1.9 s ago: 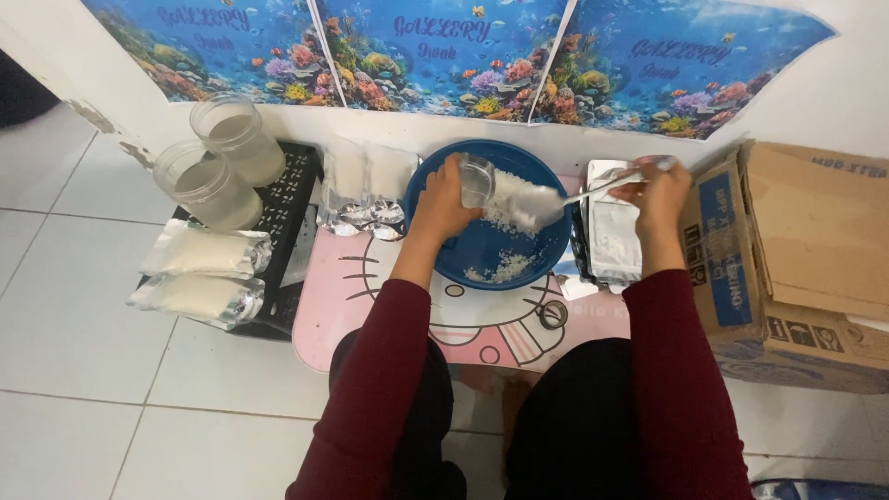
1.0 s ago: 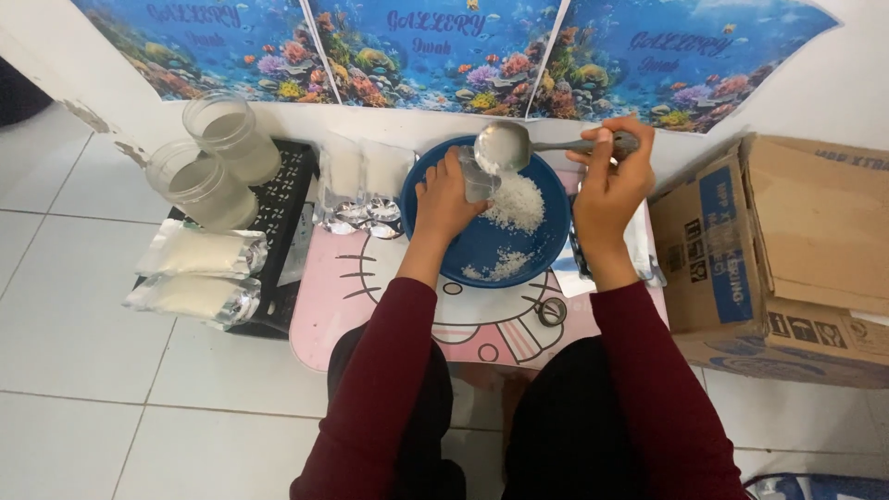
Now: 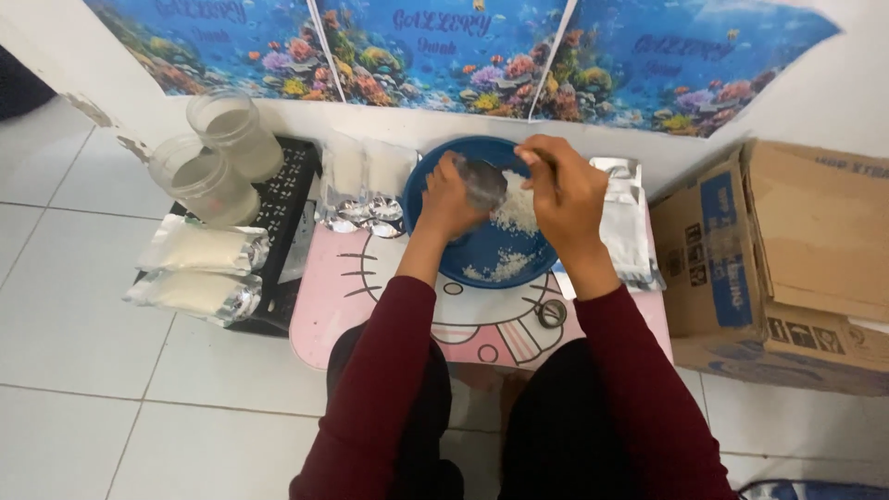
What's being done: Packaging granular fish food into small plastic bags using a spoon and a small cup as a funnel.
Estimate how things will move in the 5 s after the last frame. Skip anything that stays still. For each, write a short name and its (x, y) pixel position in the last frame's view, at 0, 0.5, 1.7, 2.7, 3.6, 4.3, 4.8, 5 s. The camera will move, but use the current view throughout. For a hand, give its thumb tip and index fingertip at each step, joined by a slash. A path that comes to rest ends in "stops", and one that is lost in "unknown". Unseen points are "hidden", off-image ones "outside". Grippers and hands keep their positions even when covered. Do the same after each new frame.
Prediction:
large metal spoon: (507, 175) (496, 165) (536, 200) (526, 226) (569, 143) (543, 135) (559, 186) (527, 202)
clear plastic pouch: (478, 192) (473, 189) (469, 176) (469, 176) (479, 176) (493, 174) (475, 179) (475, 174)
left hand: (495, 209)/(455, 157) (501, 214)/(441, 152) (494, 190)/(439, 150) (494, 190)/(441, 151) (496, 193)/(455, 153) (497, 195)/(463, 154) (498, 202)/(447, 156) (497, 200)/(453, 163)
right hand: (529, 145)/(520, 149) (520, 134)/(509, 142) (546, 157)/(546, 159) (559, 172)/(562, 175) (660, 126)/(650, 129) (592, 107)/(583, 111) (609, 134)/(602, 138) (527, 164)/(528, 165)

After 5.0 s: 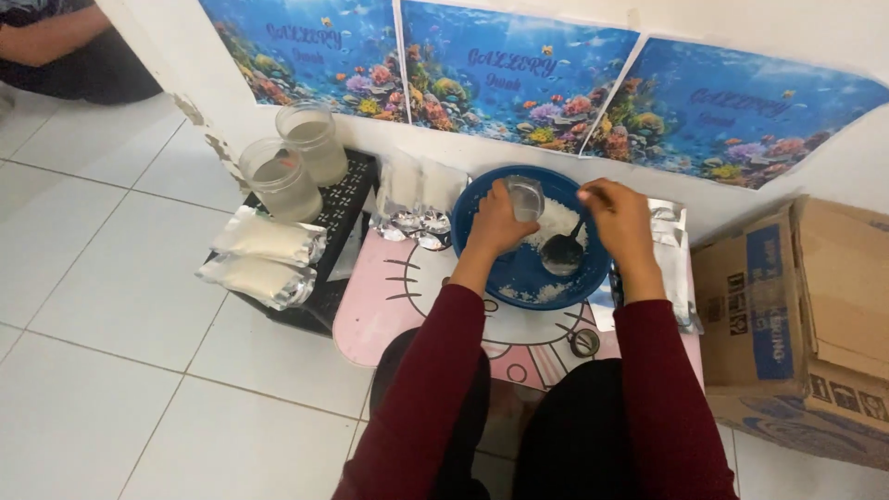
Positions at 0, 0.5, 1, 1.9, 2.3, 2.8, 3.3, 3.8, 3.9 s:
large metal spoon: (575, 231) (576, 233) (579, 234) (574, 241) (568, 244) (551, 250) (570, 250) (653, 195) (648, 190)
clear plastic pouch: (524, 200) (522, 201) (520, 201) (529, 199) (525, 200) (522, 198) (523, 196) (538, 203) (541, 205)
left hand: (542, 226)/(504, 188) (538, 226)/(503, 187) (531, 226)/(505, 181) (539, 224)/(512, 178) (535, 224)/(507, 179) (532, 223)/(504, 177) (533, 222)/(505, 177) (538, 228)/(521, 186) (541, 229)/(524, 187)
right hand: (580, 195)/(581, 196) (576, 198)/(573, 202) (578, 200)/(583, 205) (587, 204)/(589, 207) (599, 200)/(593, 209) (579, 202)/(577, 214) (622, 196)/(616, 205) (751, 189)/(748, 191) (746, 182)/(739, 182)

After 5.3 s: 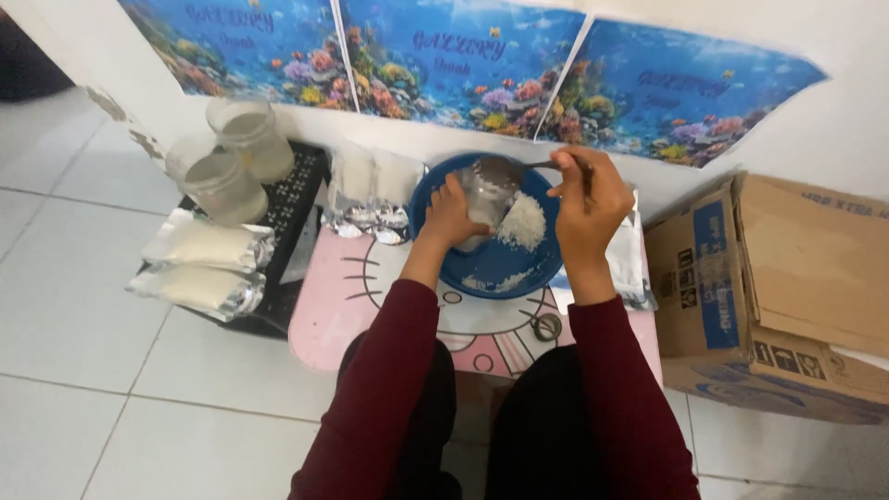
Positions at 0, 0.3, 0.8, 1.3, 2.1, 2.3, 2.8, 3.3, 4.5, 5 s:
large metal spoon: (531, 167) (581, 150) (523, 199) (503, 200) (522, 217) (542, 226) (543, 220) (538, 220) (532, 234) (547, 228)
clear plastic pouch: (483, 203) (483, 202) (482, 197) (476, 186) (467, 184) (469, 184) (470, 185) (469, 186) (474, 188) (479, 184)
left hand: (492, 230)/(453, 177) (503, 232)/(450, 171) (502, 227)/(452, 175) (489, 214)/(453, 177) (478, 213)/(441, 172) (479, 214)/(440, 170) (480, 214)/(446, 171) (480, 215)/(445, 170) (481, 218)/(450, 175) (488, 210)/(455, 167)
right hand: (565, 147)/(558, 150) (659, 139)/(644, 139) (523, 176)/(521, 180) (503, 189)/(504, 188) (534, 210)/(544, 212) (557, 210)/(567, 211) (555, 207)/(563, 206) (542, 211)/(551, 211) (554, 197)/(563, 200) (598, 185)/(600, 191)

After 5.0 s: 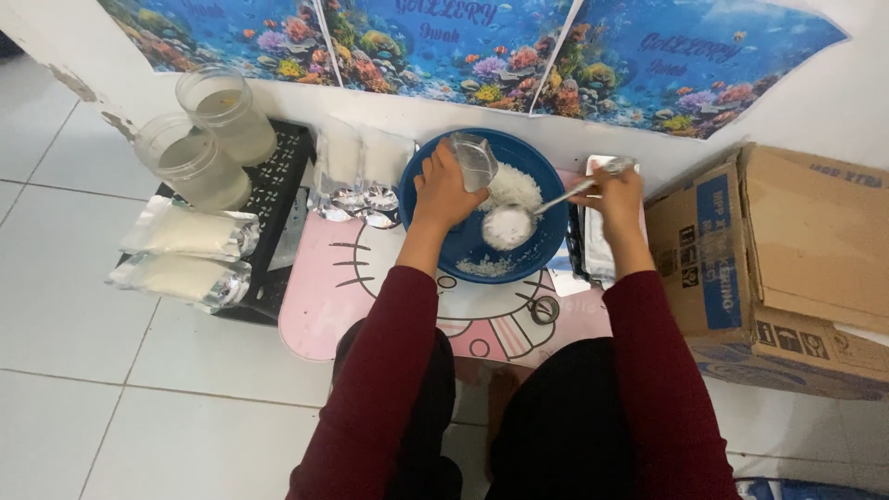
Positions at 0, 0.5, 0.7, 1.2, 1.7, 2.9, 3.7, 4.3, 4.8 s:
large metal spoon: (545, 207) (591, 148) (577, 142) (528, 150) (543, 135) (530, 211) (526, 202) (542, 214) (515, 227)
clear plastic pouch: (474, 162) (498, 167) (501, 168) (494, 172) (488, 170) (468, 173) (475, 174) stops
left hand: (483, 190)/(447, 144) (502, 195)/(476, 146) (504, 196)/(479, 147) (502, 199)/(465, 146) (508, 200)/(456, 143) (473, 204)/(451, 153) (480, 207)/(457, 156) stops
right hand: (599, 160)/(601, 167) (687, 126)/(671, 133) (654, 119)/(643, 127) (547, 132)/(546, 139) (610, 111)/(596, 118) (535, 179)/(537, 180) (545, 166)/(545, 172) (566, 176)/(564, 178) (531, 182)/(533, 186)

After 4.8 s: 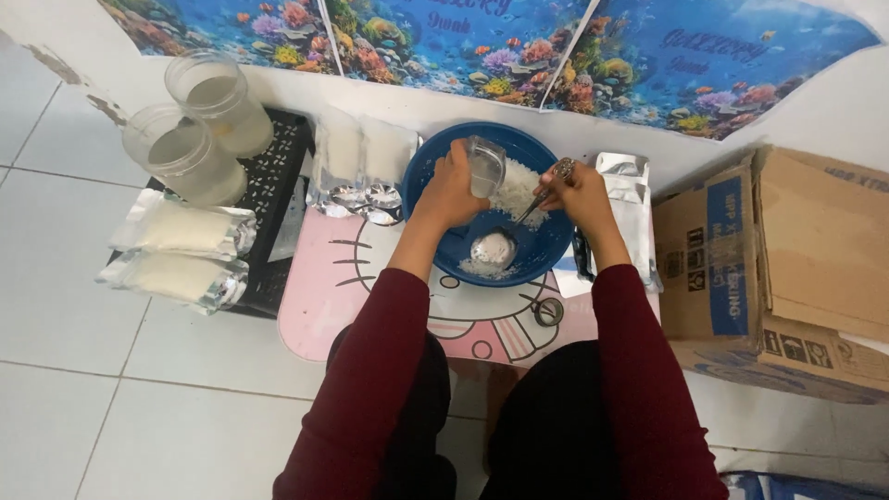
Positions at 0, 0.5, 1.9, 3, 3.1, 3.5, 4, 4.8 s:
large metal spoon: (520, 222) (579, 198) (537, 140) (568, 135) (602, 126) (479, 161) (467, 148) (476, 165)
clear plastic pouch: (483, 168) (487, 163) (496, 170) (498, 169) (485, 160) (423, 115) (413, 156) (435, 169)
left hand: (484, 200)/(466, 149) (493, 192)/(468, 144) (508, 192)/(469, 136) (508, 197)/(473, 148) (499, 186)/(463, 147) (446, 137)/(395, 97) (426, 158)/(392, 139) (449, 181)/(420, 154)
right hand: (538, 176)/(540, 181) (642, 155)/(640, 162) (553, 112)/(555, 122) (643, 99)/(629, 111) (696, 105)/(685, 112) (488, 131)/(486, 134) (477, 110)/(470, 111) (486, 126)/(481, 128)

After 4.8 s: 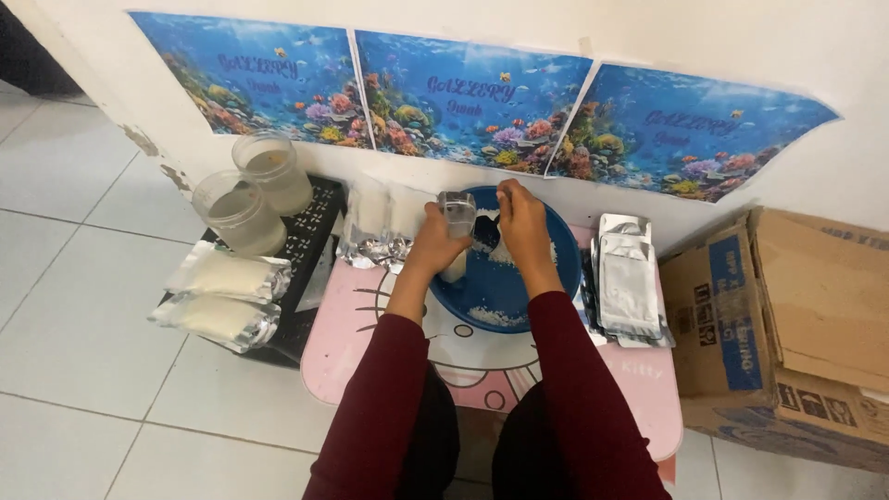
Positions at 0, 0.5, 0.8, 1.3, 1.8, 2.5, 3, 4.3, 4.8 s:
large metal spoon: (493, 222) (525, 255) (511, 277) (524, 276) (508, 276) (586, 240) (588, 197) (526, 196) (548, 191)
clear plastic pouch: (457, 225) (468, 224) (474, 223) (467, 232) (480, 234) (485, 224) (504, 226) (493, 235) (490, 236)
left hand: (470, 236)/(444, 212) (473, 250)/(444, 200) (476, 251)/(458, 206) (476, 257)/(441, 214) (484, 257)/(456, 214) (494, 246)/(472, 203) (510, 250)/(491, 201) (509, 259)/(465, 200) (512, 256)/(457, 196)
right hand: (502, 189)/(498, 191) (549, 219)/(549, 221) (542, 248)/(540, 252) (545, 253)/(540, 251) (530, 239)/(529, 240) (663, 210)/(656, 217) (675, 174)/(671, 177) (539, 175)/(538, 184) (609, 162)/(596, 170)

